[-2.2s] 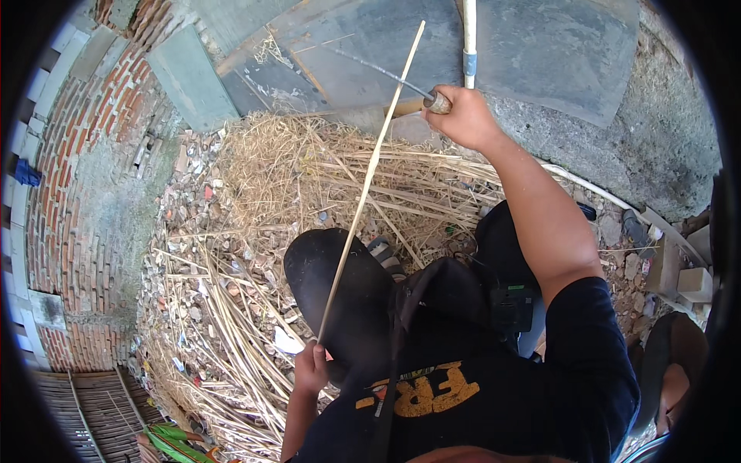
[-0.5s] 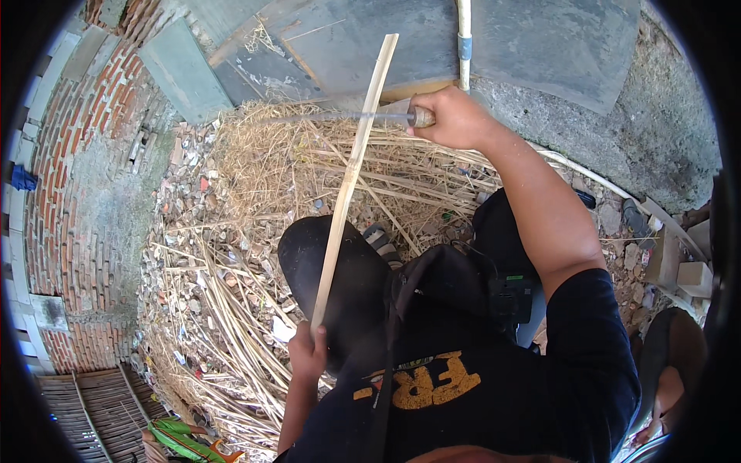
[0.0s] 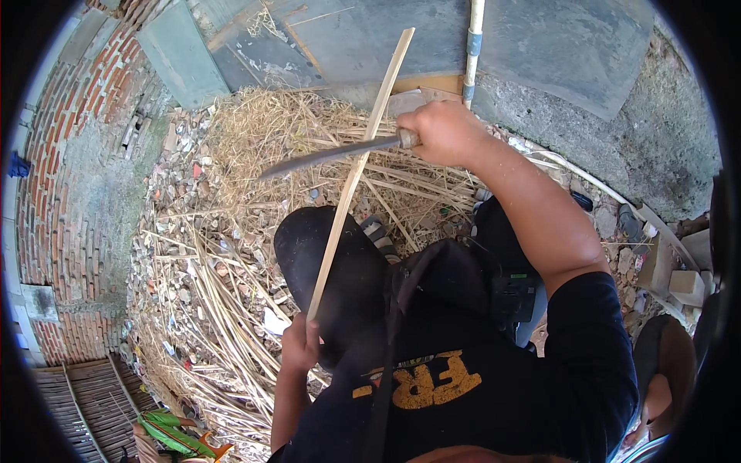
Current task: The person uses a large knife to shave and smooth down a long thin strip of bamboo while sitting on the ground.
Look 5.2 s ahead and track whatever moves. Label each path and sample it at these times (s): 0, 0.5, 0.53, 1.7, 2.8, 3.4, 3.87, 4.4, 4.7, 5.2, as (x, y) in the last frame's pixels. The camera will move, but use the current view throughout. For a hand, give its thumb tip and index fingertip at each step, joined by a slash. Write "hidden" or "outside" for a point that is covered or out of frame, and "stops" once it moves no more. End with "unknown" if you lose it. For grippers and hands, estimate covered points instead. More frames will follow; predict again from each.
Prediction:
large knife with wooden handle: (345, 150) (347, 149) (352, 130) (360, 109) (333, 166) (351, 127) (354, 113) (348, 110) (358, 109) (347, 156)
right hand: (421, 141)/(413, 131) (417, 144)/(410, 133) (419, 139)/(414, 128) (423, 135)/(416, 125) (410, 148)/(403, 139) (419, 131)/(414, 122) (422, 123)/(412, 109) (420, 124)/(415, 111) (418, 126)/(415, 115) (422, 140)/(420, 128)

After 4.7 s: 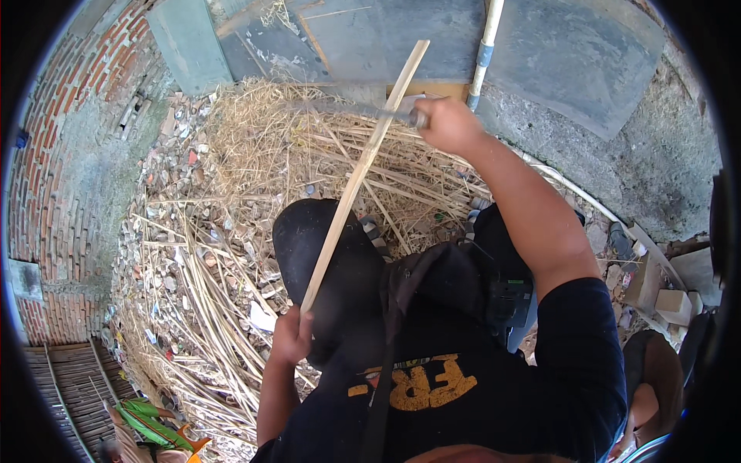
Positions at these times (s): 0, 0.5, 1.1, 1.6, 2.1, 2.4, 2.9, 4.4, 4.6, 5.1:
long thin bamboo strip: (359, 176) (360, 174) (356, 176) (358, 183) (358, 177) (353, 176) (371, 189) (360, 175) stops
large knife with wooden handle: (364, 110) (350, 156) (349, 131) (377, 101) (376, 80) (368, 99) (373, 94) (347, 115) (343, 151) (361, 111)
right hand: (421, 131)/(418, 121) (424, 146)/(423, 133) (423, 141)/(420, 130) (428, 128)/(425, 116) (429, 117)/(429, 109) (423, 127)/(423, 110) (422, 134)/(422, 112) (425, 129)/(416, 116) (427, 139)/(420, 125) (434, 125)/(427, 111)

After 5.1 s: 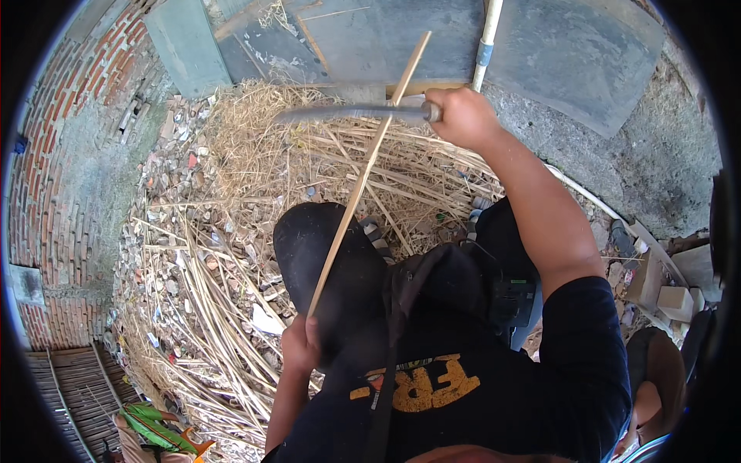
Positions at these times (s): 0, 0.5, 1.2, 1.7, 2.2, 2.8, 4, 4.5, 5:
long thin bamboo strip: (366, 174) (362, 176) (338, 180) (337, 188) (333, 190) (332, 189) (346, 171) (346, 178) (347, 184)
large knife with wooden handle: (362, 111) (379, 76) (359, 121) (357, 131) (359, 120) (357, 129) (351, 120) (340, 132) (331, 174)
left hand: (311, 318)/(310, 328) (311, 318)/(310, 327) (291, 332)/(299, 348) (286, 336)/(289, 349) (278, 337)/(281, 349) (279, 335)/(281, 348) (300, 313)/(301, 329) stops
right hand: (436, 125)/(429, 111) (444, 108)/(436, 97) (437, 116)/(429, 105) (436, 121)/(425, 108) (437, 118)/(434, 107) (440, 119)/(424, 105) (422, 140)/(417, 129) (417, 146)/(414, 135) (406, 163)/(401, 153)

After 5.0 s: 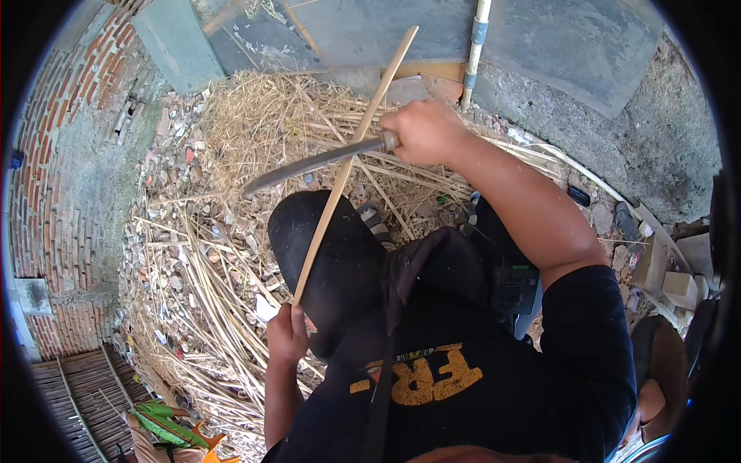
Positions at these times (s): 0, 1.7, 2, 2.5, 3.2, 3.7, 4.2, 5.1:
long thin bamboo strip: (345, 168) (346, 165) (346, 166) (345, 164) (350, 158) (342, 148) (347, 158) (350, 167)
large knife with wooden handle: (328, 157) (340, 112) (350, 102) (337, 120) (355, 84) (343, 90) (340, 128) (359, 98)
left hand: (301, 302)/(301, 319) (296, 302)/(307, 321) (295, 300)/(304, 316) (294, 306)/(296, 320) (295, 299)/(302, 312) (293, 301)/(303, 313) (294, 305)/(298, 313) (291, 317)/(295, 333)
right hand: (405, 144)/(400, 134) (411, 126)/(406, 116) (418, 114)/(412, 105) (416, 119)/(410, 115) (428, 106)/(422, 94) (421, 106)/(413, 93) (422, 113)/(415, 110) (438, 101)/(430, 89)

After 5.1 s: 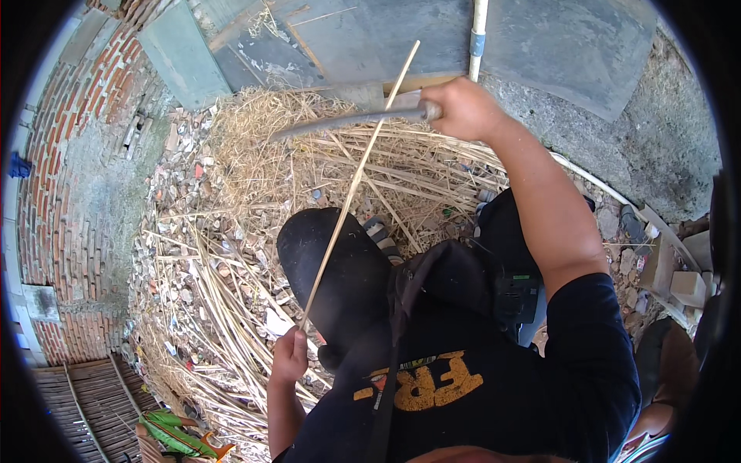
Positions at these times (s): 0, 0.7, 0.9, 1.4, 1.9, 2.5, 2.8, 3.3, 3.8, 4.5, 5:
large knife with wooden handle: (359, 118) (388, 94) (347, 143) (351, 135) (365, 117) (357, 138) (359, 112) (352, 142) (365, 120) (351, 145) (358, 123)
left hand: (300, 331)/(304, 346) (301, 323)/(311, 339) (302, 325)/(313, 337) (301, 323)/(315, 336) (307, 314)/(308, 331) (303, 325)/(305, 338) (305, 322)/(310, 332) (302, 324)/(303, 338) (304, 322)/(305, 336) stops
right hand: (436, 118)/(428, 105) (434, 117)/(431, 108) (425, 132)/(412, 125) (434, 133)/(427, 122) (436, 127)/(430, 118) (435, 142)/(429, 130) (432, 129)/(429, 118) (428, 138)/(421, 127) (425, 132)/(419, 123) (429, 130)/(423, 121) (433, 127)/(424, 115)

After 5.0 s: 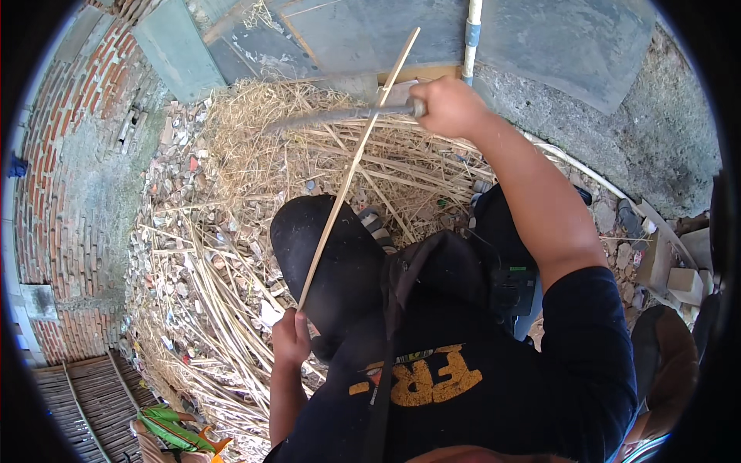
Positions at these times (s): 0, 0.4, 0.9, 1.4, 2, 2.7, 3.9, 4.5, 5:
long thin bamboo strip: (353, 169) (354, 175) (350, 172) (347, 169) (345, 185) (348, 183) (345, 170) (345, 170) (345, 162)
large knife with wooden handle: (350, 113) (347, 123) (362, 86) (367, 80) (352, 127) (369, 71) (364, 106) (376, 76) (420, 22)
left hand: (300, 313)/(302, 325) (299, 314)/(299, 325) (299, 312)/(299, 322) (298, 311)/(300, 323) (295, 327)/(295, 339) (295, 321)/(294, 333) (297, 319)/(298, 326) stops
right hand: (426, 117)/(416, 105) (422, 117)/(417, 106) (429, 107)/(426, 97) (435, 94)/(431, 85) (431, 119)/(423, 112) (440, 97)/(434, 87) (445, 100)/(435, 90) (448, 86)/(447, 77) (458, 70)/(466, 64)

